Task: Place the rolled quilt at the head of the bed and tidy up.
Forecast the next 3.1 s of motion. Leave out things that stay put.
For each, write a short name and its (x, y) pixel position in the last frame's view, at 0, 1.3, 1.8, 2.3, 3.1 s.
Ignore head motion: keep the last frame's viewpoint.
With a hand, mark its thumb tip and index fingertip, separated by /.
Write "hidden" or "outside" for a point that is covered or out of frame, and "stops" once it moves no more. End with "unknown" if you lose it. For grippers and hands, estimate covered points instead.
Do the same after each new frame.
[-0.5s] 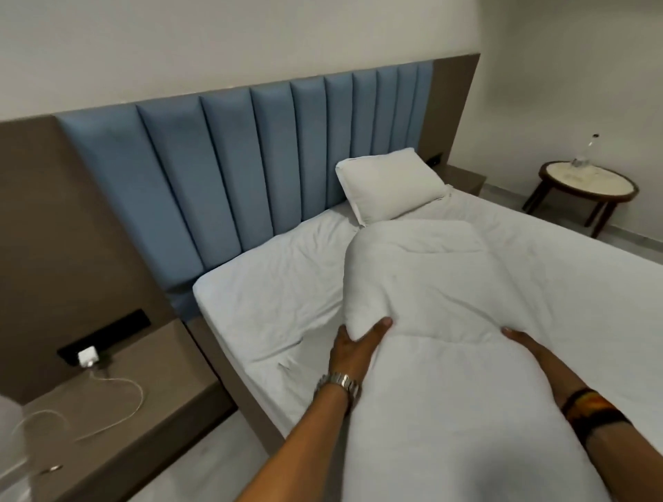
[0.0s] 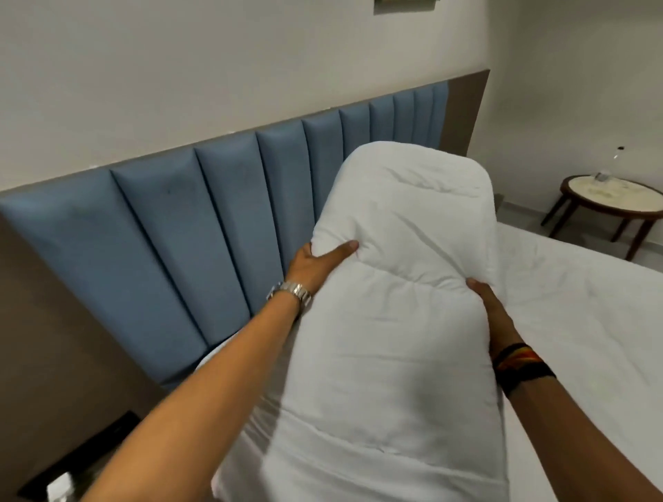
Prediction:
folded white quilt: (394, 326) (299, 279) (318, 296) stops
white striped pillow: outside outside (447, 397) (439, 358) (229, 204)
left hand: (361, 244)/(338, 246) (307, 313)/(299, 298) (418, 388)/(400, 386) (454, 313)/(434, 311) (294, 247)/(294, 233)
right hand: (470, 279)/(468, 290) (347, 301)/(366, 294) (498, 431)/(561, 472) (529, 388)/(547, 413) (321, 250)/(357, 245)

